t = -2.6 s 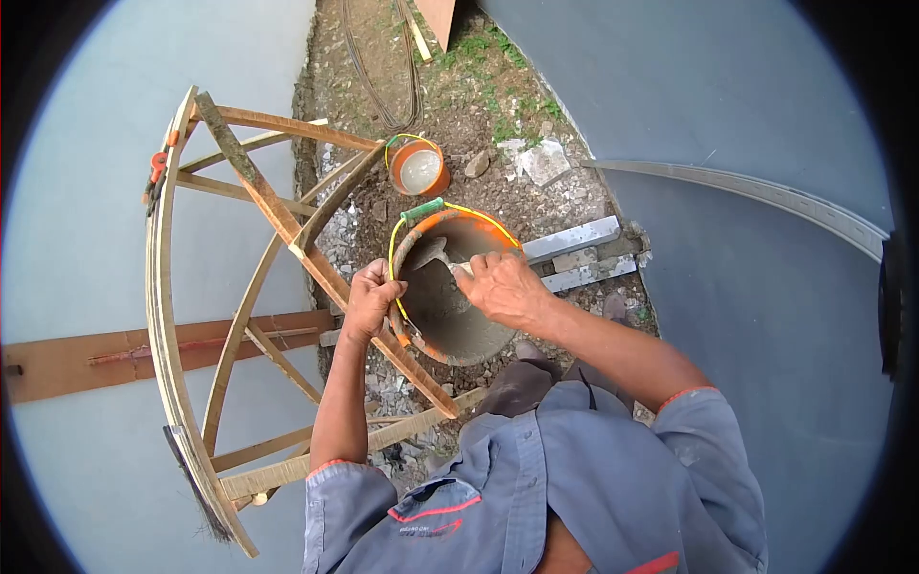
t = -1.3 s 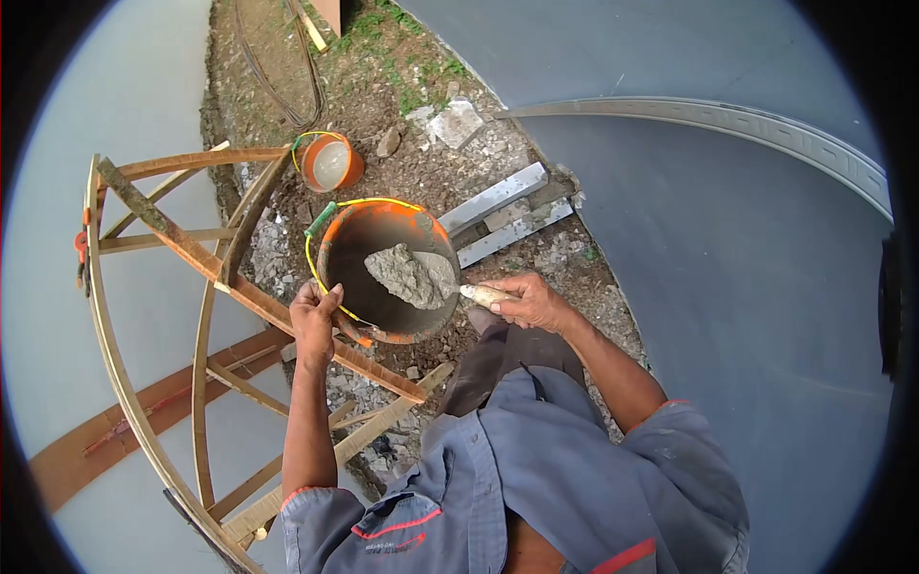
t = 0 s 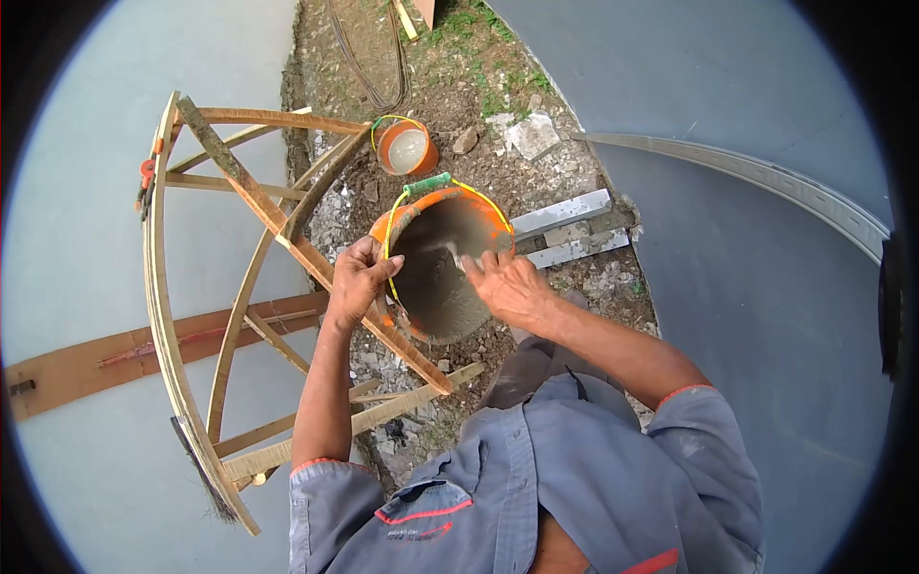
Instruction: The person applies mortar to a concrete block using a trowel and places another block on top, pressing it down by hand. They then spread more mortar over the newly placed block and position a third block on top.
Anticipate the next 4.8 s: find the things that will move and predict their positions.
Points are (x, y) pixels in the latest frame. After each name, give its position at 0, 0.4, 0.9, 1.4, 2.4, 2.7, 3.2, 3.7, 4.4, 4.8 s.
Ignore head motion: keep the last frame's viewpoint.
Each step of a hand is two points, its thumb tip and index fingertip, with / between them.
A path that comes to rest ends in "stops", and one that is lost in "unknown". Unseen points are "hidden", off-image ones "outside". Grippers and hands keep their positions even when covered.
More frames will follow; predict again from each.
orange mortar bucket: (442, 264) (452, 258) (430, 266) (442, 262) (443, 253) (463, 258) (478, 274) (462, 269) (437, 299) (432, 276)
trowel with wooden handle: (449, 253) (452, 287) (547, 278) (528, 252) (618, 214) (515, 289) (639, 237) (571, 249) (657, 275) (610, 280)
left hand: (400, 259)/(380, 267) (411, 243)/(389, 253) (384, 267)/(369, 278) (396, 254)/(381, 266) (393, 249)/(381, 262) (418, 249)/(403, 262) (422, 259)/(410, 268) (413, 273)/(402, 280) (405, 309)/(403, 319) (397, 299)/(398, 307)
right hand: (489, 280)/(484, 265) (501, 301)/(490, 295) (588, 316)/(575, 310) (583, 283)/(577, 265) (648, 259)/(646, 239) (575, 313)/(562, 290) (649, 282)/(657, 267) (608, 302)/(619, 290) (654, 325)/(667, 322) (614, 337)/(628, 327)

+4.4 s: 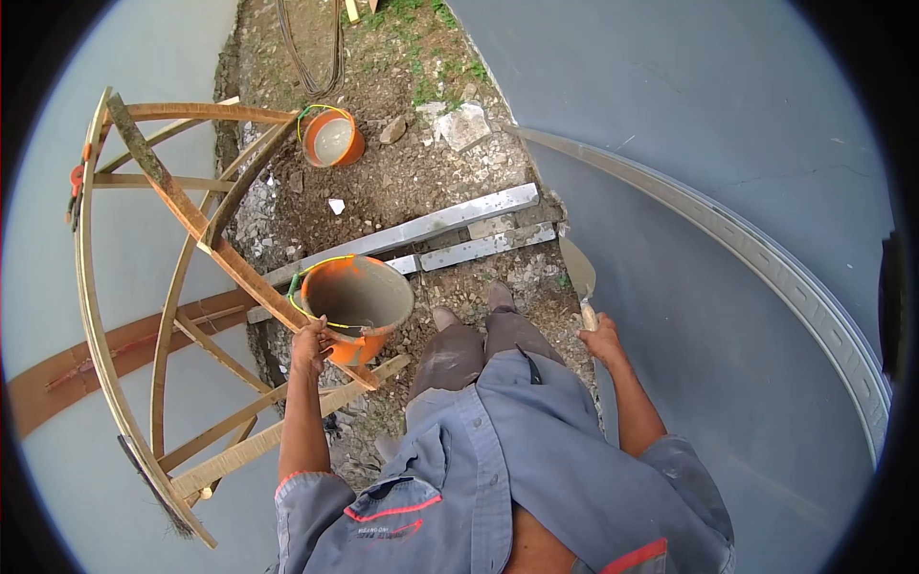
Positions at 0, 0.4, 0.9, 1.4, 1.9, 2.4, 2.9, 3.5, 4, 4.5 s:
orange mortar bucket: (355, 306) (350, 281) (318, 154) (430, 72) stops
trowel with wooden handle: (580, 278) (529, 284) (481, 300) (468, 321) (467, 313) (463, 304) (472, 286) (465, 296) (508, 262) (499, 263)
left hand: (323, 317)/(323, 327) (316, 306)/(317, 313) (269, 190)/(282, 184) (242, 265)/(224, 274) (269, 296)/(262, 300) (278, 303)/(266, 307) (396, 374)/(389, 380) (382, 404)/(380, 408) (258, 309)/(239, 316) (259, 295)/(256, 294)
right hand: (576, 329)/(590, 325) (534, 341)/(550, 330) (484, 357)/(505, 345) (478, 379)/(496, 362) (478, 385)/(491, 366) (486, 371)/(490, 359) (496, 349)/(498, 340) (492, 349)/(498, 339) (526, 292)/(537, 286) (512, 279)/(521, 277)

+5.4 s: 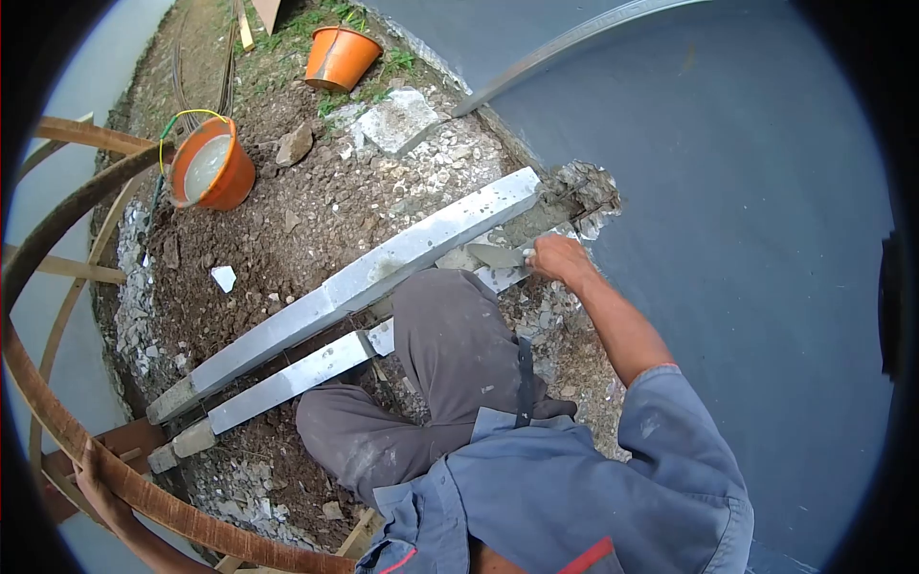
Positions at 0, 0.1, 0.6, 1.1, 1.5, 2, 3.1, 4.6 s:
trowel with wooden handle: (501, 257) (529, 237) (557, 241) (564, 338) (546, 334) stops
small broken block piece: (462, 258) (462, 258) (462, 258) (462, 258) (462, 258) (473, 253) (462, 257) (489, 229)
right hand: (539, 259)/(548, 257) (559, 240)/(566, 240) (580, 287)/(591, 282) (569, 369)/(581, 364) (520, 255)/(526, 241) (495, 238)/(501, 230) (474, 241)/(493, 221) (491, 220)/(514, 177)

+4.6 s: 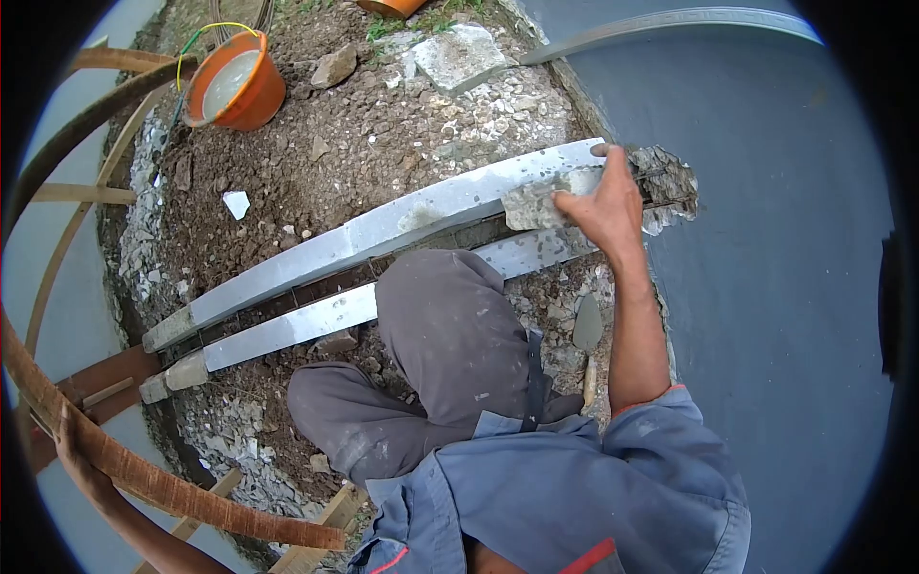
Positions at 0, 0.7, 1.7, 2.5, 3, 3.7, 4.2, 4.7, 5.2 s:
small broken block piece: (553, 201) (508, 118) (462, 99) stops
long white concrete block: (470, 195) (470, 195) (470, 195) (480, 189) (481, 187) (477, 179) (474, 176) (441, 130) (439, 141)
left hand: (62, 412)/(66, 399) (65, 412)/(71, 404) (147, 304)/(103, 294) (363, 254)/(353, 215) (358, 250)/(354, 213) (359, 251)/(348, 212) (355, 243)/(341, 203) (343, 188)/(309, 156) (322, 249)/(298, 218)
right hand: (562, 194)/(598, 150) (517, 100)/(557, 76) (512, 162)/(505, 130) (555, 174)/(531, 156) (555, 174)/(533, 154) (553, 160)/(530, 141) (557, 155)/(532, 136) (522, 111)/(505, 70) (504, 112)/(502, 74)

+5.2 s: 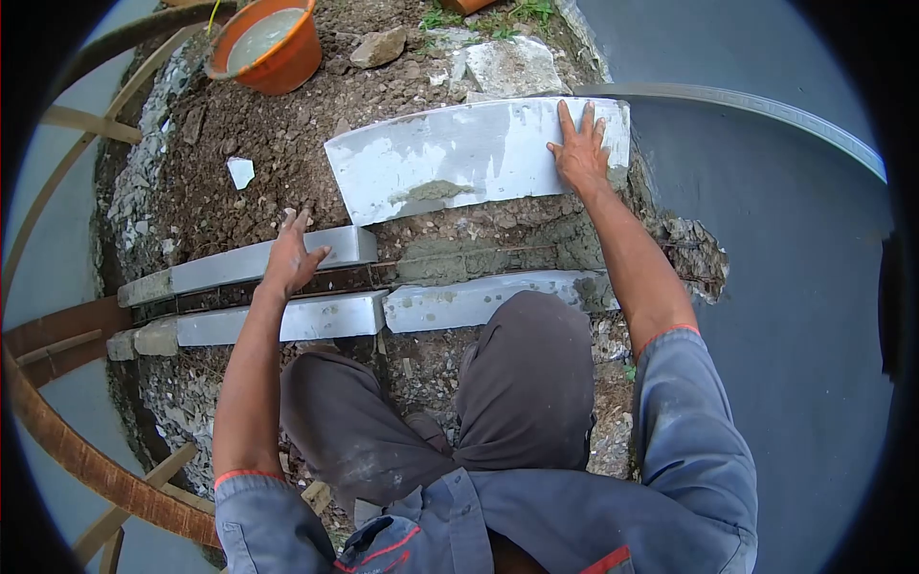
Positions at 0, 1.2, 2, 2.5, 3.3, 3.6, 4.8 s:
trowel with wooden handle: (590, 377) (590, 377) (590, 377) (582, 371) (582, 385) (610, 411) (757, 516)
long white concrete block: (477, 158) (478, 174) (483, 181) stops
left hand: (324, 249)/(304, 208) (321, 278)/(303, 242) (300, 292)/(279, 259) (296, 270)/(277, 240) (277, 274)/(259, 250) (252, 304)/(236, 273) unknown
right hand: (553, 145)/(562, 104) (559, 178)/(572, 132) (589, 215)/(610, 195) (553, 388)/(564, 382) (572, 415)/(586, 401) (610, 441)/(626, 422) outside/(732, 538)

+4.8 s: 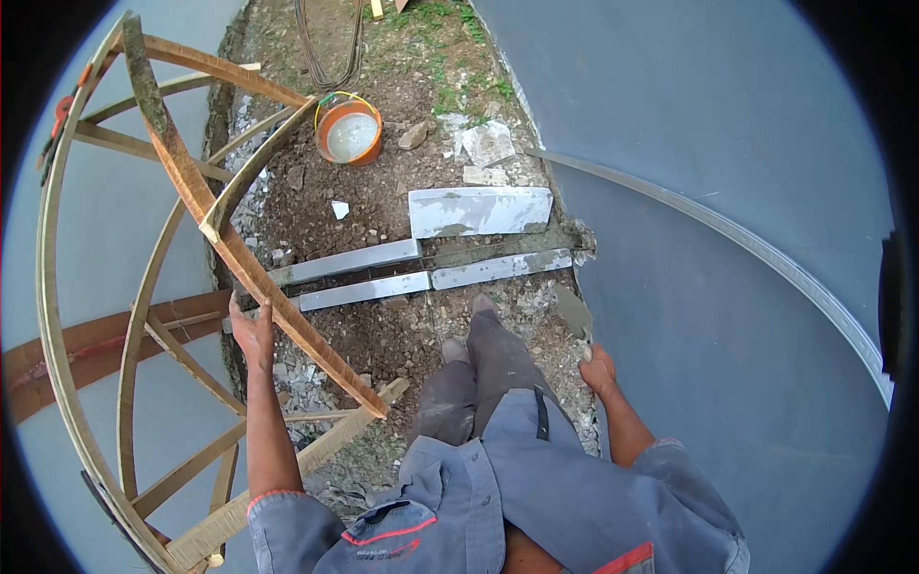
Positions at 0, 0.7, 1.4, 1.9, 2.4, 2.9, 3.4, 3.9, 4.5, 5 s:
trowel with wooden handle: (577, 320) (444, 215) (538, 220) (531, 217) (540, 252) (563, 268) (536, 142) (360, 54) (311, 80) (320, 76)
left hand: (267, 301)/(238, 290) (279, 301)/(258, 301) (276, 304)/(258, 306) (276, 305)/(257, 308) (271, 301)/(267, 305) (272, 302)/(269, 312) (275, 301)/(272, 313) (277, 310)/(273, 318) (279, 318)/(276, 322) (280, 319)/(272, 321)
right hand: (580, 362)/(590, 348) (482, 218)/(473, 214) (554, 215)/(555, 216) (555, 217)/(553, 216) (568, 285)/(575, 281) (581, 316)/(589, 311) (549, 209)/(554, 205) (380, 98)/(387, 94) (331, 105)/(336, 97) (340, 106)/(344, 105)

